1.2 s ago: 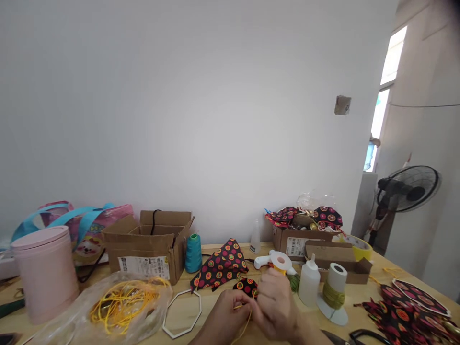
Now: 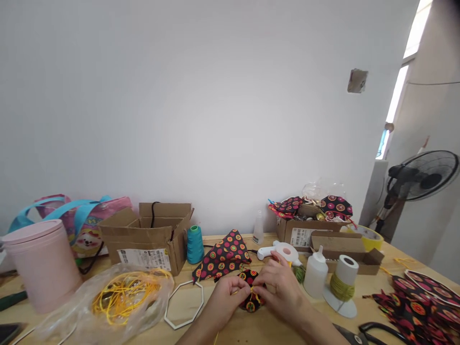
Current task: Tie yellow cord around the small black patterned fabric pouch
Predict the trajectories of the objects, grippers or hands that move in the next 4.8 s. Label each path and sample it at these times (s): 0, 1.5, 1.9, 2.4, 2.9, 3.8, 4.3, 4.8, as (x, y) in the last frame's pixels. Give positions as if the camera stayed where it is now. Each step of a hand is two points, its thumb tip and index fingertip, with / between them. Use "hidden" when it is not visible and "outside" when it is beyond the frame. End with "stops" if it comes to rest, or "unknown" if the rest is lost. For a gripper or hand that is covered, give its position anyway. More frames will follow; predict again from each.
left hand: (255, 287)/(253, 295) (255, 285)/(254, 302) (254, 285)/(257, 285) (254, 286)/(257, 288) (251, 283)/(253, 284) (252, 284)/(254, 288) (252, 283)/(255, 290) (253, 285)/(251, 291)
right hand: (254, 286)/(253, 288) (257, 273)/(256, 283) (257, 273)/(256, 283) (257, 273)/(256, 283) (257, 276)/(253, 282) (256, 280)/(254, 288) stops

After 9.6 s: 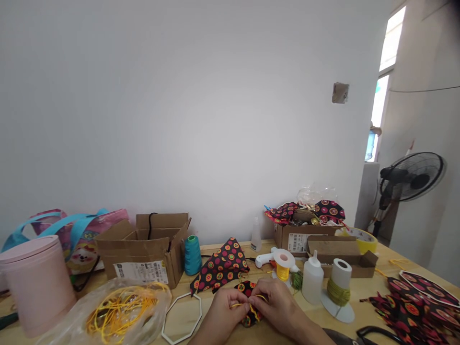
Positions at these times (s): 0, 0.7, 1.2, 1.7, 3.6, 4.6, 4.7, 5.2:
yellow cord: (250, 305) (251, 306) (251, 305) (255, 307) (249, 293) (244, 293) (244, 290) (243, 296)
left hand: (250, 303)/(253, 308) (255, 303)/(250, 309) (254, 302)/(251, 311) (255, 306)/(255, 310) (257, 299)/(250, 303) (252, 293)/(248, 302) (250, 292)/(247, 302) (249, 293)/(240, 294)
right hand: (252, 298)/(252, 303) (252, 299)/(251, 304) (253, 297)/(252, 303) (254, 297)/(254, 303) (253, 298)/(241, 294) (254, 298)/(248, 305) (253, 299)/(247, 306) (253, 302)/(246, 313)

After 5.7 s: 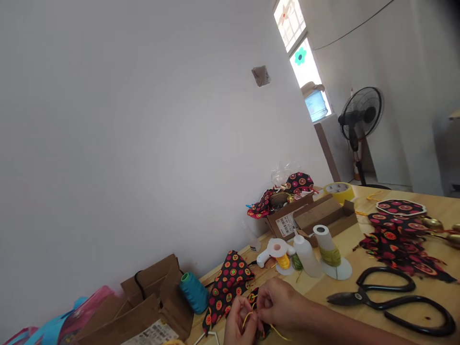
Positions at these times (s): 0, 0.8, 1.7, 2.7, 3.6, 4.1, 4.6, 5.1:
left hand: (258, 308)/(252, 313) (253, 307)/(248, 295) (259, 312)/(254, 298) (259, 312)/(256, 304) (260, 311)/(257, 303) (260, 311)/(259, 306) (259, 310)/(261, 312) (260, 309)/(263, 312)
right hand: (262, 315)/(259, 318) (259, 310)/(258, 315) (258, 303)/(259, 309) (263, 254)/(256, 268) (261, 308)/(260, 314) (259, 292)/(255, 296) (263, 286)/(259, 289) (258, 307)/(259, 312)

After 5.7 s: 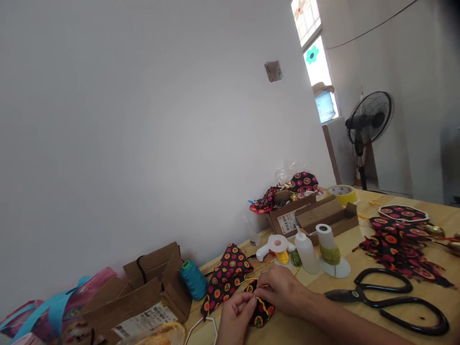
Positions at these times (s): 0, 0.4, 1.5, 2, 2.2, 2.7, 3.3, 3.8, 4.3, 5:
right hand: (258, 290)/(261, 296) (260, 293)/(261, 298) (264, 293)/(265, 302) (263, 295)/(264, 303) (266, 293)/(265, 301) (261, 278)/(265, 290) (258, 289)/(264, 296) (255, 292)/(264, 297) (257, 290)/(263, 294) (257, 288)/(264, 294)

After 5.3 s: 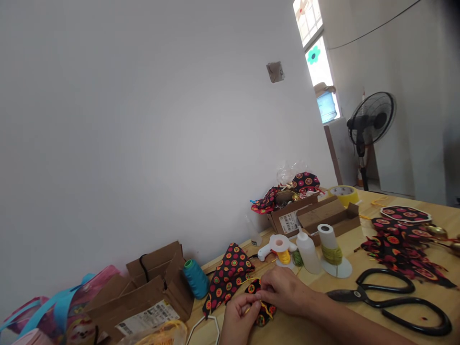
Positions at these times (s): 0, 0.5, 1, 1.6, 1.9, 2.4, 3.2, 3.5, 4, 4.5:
left hand: (261, 300)/(263, 298) (261, 301)/(264, 299) (262, 302)/(264, 301) (264, 301)/(265, 301) (265, 303)/(266, 302) (264, 304)/(266, 302) (261, 307)/(270, 307) (261, 308)/(269, 307) (261, 307)/(268, 307) (258, 303)/(264, 305)
right hand: (259, 292)/(265, 297) (259, 294)/(264, 299) (259, 294)/(264, 301) (260, 295)/(268, 303) (259, 295)/(268, 303) (260, 296)/(271, 305) (259, 301)/(278, 311) (260, 301)/(277, 309) (260, 296)/(276, 307) (259, 286)/(275, 299)

